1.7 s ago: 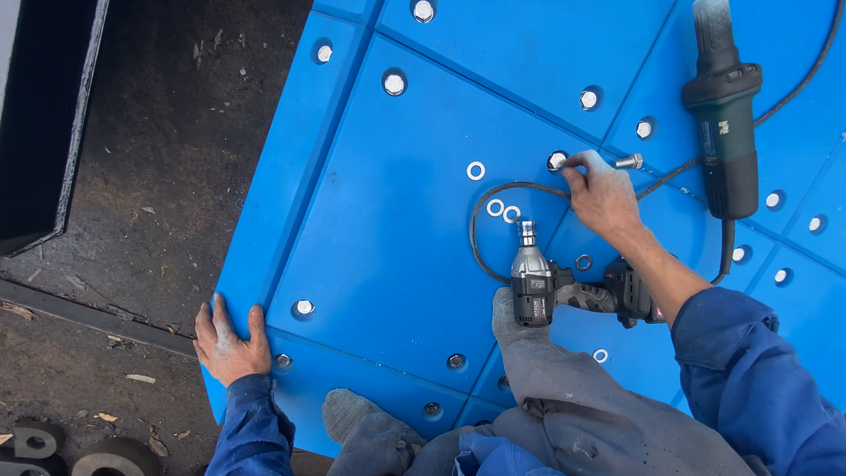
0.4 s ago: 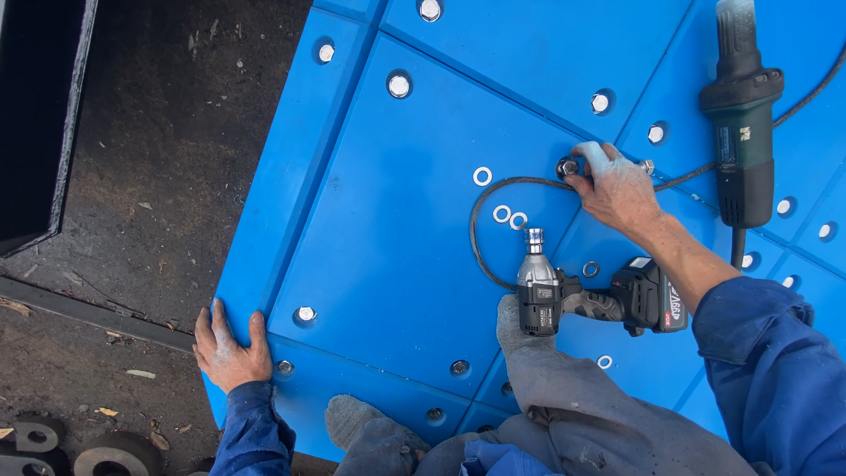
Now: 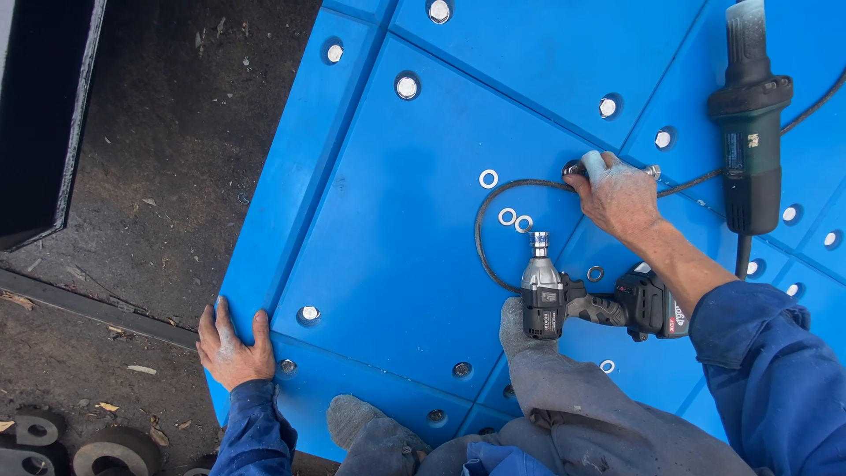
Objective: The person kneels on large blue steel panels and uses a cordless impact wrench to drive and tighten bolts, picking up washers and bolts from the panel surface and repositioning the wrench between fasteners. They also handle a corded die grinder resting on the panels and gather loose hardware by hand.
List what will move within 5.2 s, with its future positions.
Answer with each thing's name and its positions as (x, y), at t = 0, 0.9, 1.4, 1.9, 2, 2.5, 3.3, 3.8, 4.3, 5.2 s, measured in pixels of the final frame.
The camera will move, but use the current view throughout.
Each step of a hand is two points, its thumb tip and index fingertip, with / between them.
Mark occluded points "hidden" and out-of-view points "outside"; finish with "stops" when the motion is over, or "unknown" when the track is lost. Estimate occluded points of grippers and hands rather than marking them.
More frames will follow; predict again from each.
cordless impact wrench: (574, 297) (574, 297) (574, 297) (574, 297) (574, 297) (574, 297) (571, 303) (625, 273) (655, 208) (647, 181)
right hand: (570, 181)/(590, 172) (571, 183)/(582, 170) (572, 182)/(587, 171) (572, 183)/(583, 172) (570, 180)/(585, 171) (577, 184)/(590, 173) (590, 333)/(574, 277) (603, 289)/(616, 258) (626, 224)/(628, 222) (644, 192)/(651, 182)

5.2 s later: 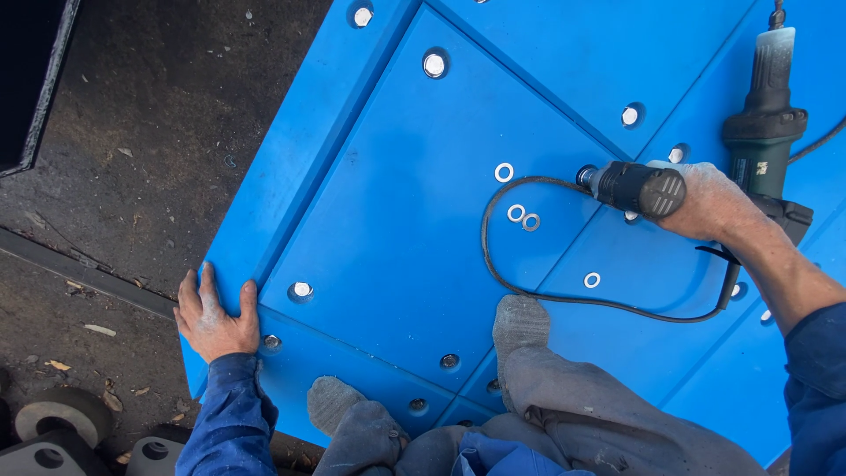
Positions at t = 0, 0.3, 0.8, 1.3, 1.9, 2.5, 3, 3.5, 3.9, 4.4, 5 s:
cordless impact wrench: (661, 194) (664, 197) (670, 199) (666, 192) (672, 199) (666, 201) (676, 204) (556, 380) (515, 397) (501, 395) (494, 376)
left hand: (253, 283)/(206, 266) (254, 283)/(206, 265) (255, 287)/(206, 270) (255, 283)/(207, 266) (255, 285)/(207, 269) (254, 285)/(207, 268) (252, 285)/(203, 267) (258, 278)/(198, 254) stops
right hand: (654, 205)/(661, 197) (661, 210)/(665, 197) (666, 222)/(667, 201) (663, 217)/(667, 195) (677, 213)/(676, 194) (670, 211)/(666, 188) (674, 210)/(665, 183) (549, 405)/(526, 345) (507, 410)/(483, 372) (494, 407)/(471, 366) (489, 385)/(462, 357)

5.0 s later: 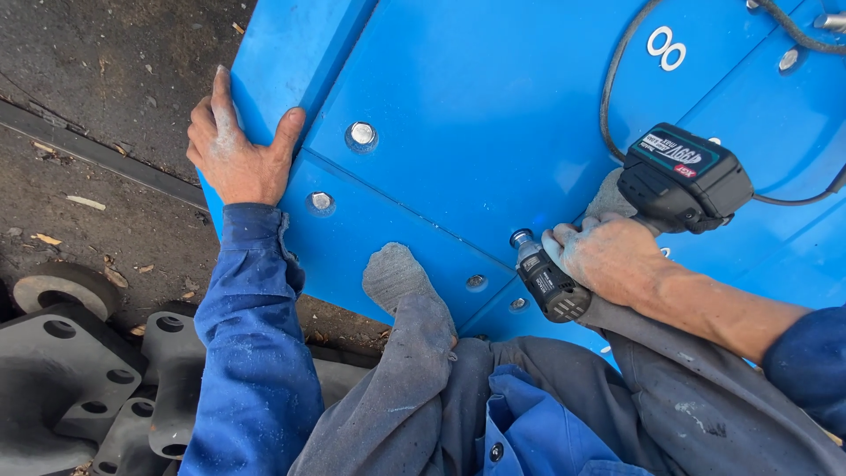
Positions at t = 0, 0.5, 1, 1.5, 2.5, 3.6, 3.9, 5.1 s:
cordless impact wrench: (588, 254) (587, 257) (585, 257) (580, 265) (589, 265) (589, 270) (588, 270) (754, 168)
left hand: (306, 118)/(220, 74) (305, 119)/(220, 77) (306, 118)/(219, 76) (307, 119)/(218, 77) (308, 115)/(221, 76) (304, 126)/(222, 82) (302, 126)/(223, 85) (564, 234)/(600, 185)
right hand: (581, 264)/(548, 234) (580, 263)/(551, 235) (580, 267)/(556, 238) (574, 278)/(559, 247) (587, 274)/(568, 244) (580, 276)/(550, 236) (581, 276)/(564, 246) (746, 183)/(698, 126)

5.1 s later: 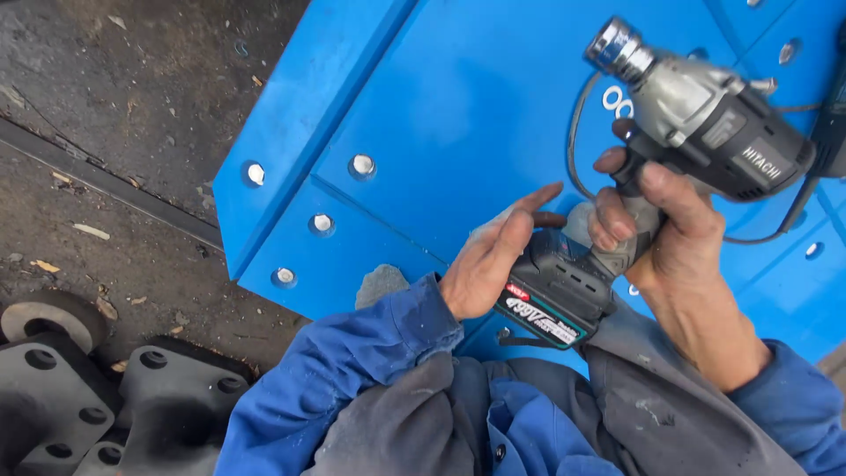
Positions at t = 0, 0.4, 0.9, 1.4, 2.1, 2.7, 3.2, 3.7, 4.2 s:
cordless impact wrench: (668, 178) (616, 206) (601, 217) (588, 291) (558, 286) (558, 280) (554, 277) (559, 276) (600, 260)
left hand: (520, 229)/(557, 199) (463, 215)/(520, 187) (413, 199)/(467, 167) (291, 166)/(255, 150) (303, 164)/(272, 146) stops
right hand: (659, 188)/(626, 148) (581, 215)/(568, 186) (565, 233)/(552, 201) (572, 316)/(554, 261) (554, 291)/(532, 264) (551, 287)/(525, 259) (554, 286)/(523, 256) (552, 282)/(518, 255) (582, 281)/(562, 218)

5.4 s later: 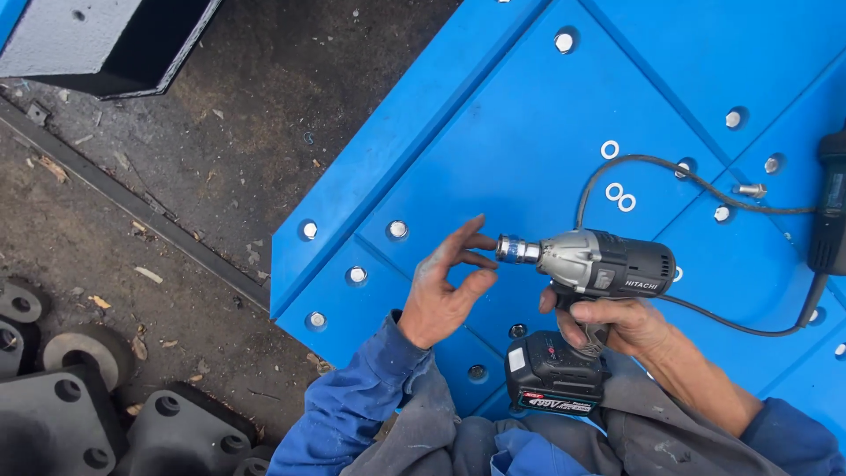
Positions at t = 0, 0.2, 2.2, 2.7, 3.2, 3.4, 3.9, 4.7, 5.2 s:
cordless impact wrench: (584, 294) (572, 301) (619, 264) (746, 219) (786, 217) (803, 211) (803, 216) (696, 251) (701, 282)
left hand: (486, 272)/(469, 217) (494, 282)/(492, 248) (400, 257)/(365, 237) unknown
right hand: (578, 308)/(551, 271) (554, 318)/(530, 291) (604, 287)/(586, 231) (720, 211)/(706, 188) (796, 195)/(777, 176) (815, 188)/(791, 169) (819, 192)/(788, 168) (667, 228)/(665, 252) (681, 300)/(688, 230)

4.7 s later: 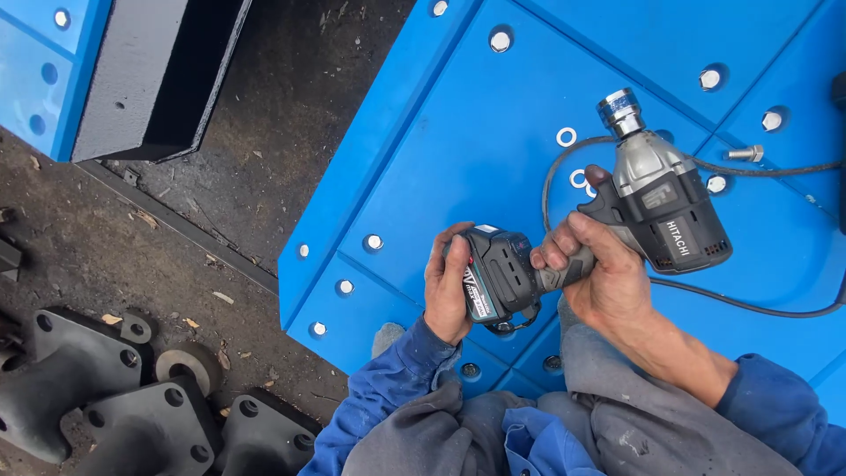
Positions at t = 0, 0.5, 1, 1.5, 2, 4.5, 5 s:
cordless impact wrench: (619, 235) (596, 270) (595, 291) (654, 270) (649, 217) (605, 225) (547, 253)
left hand: (456, 241)/(469, 225) (425, 234)/(469, 210) (401, 273)/(437, 214) (482, 345)/(493, 251) (509, 320)/(499, 242) unknown
right hand: (578, 216)/(579, 241) (536, 292)/(545, 222) (558, 316)/(543, 306) (687, 290)/(635, 245) (646, 208)/(614, 181) (577, 219)/(561, 194) (505, 266)/(503, 221)

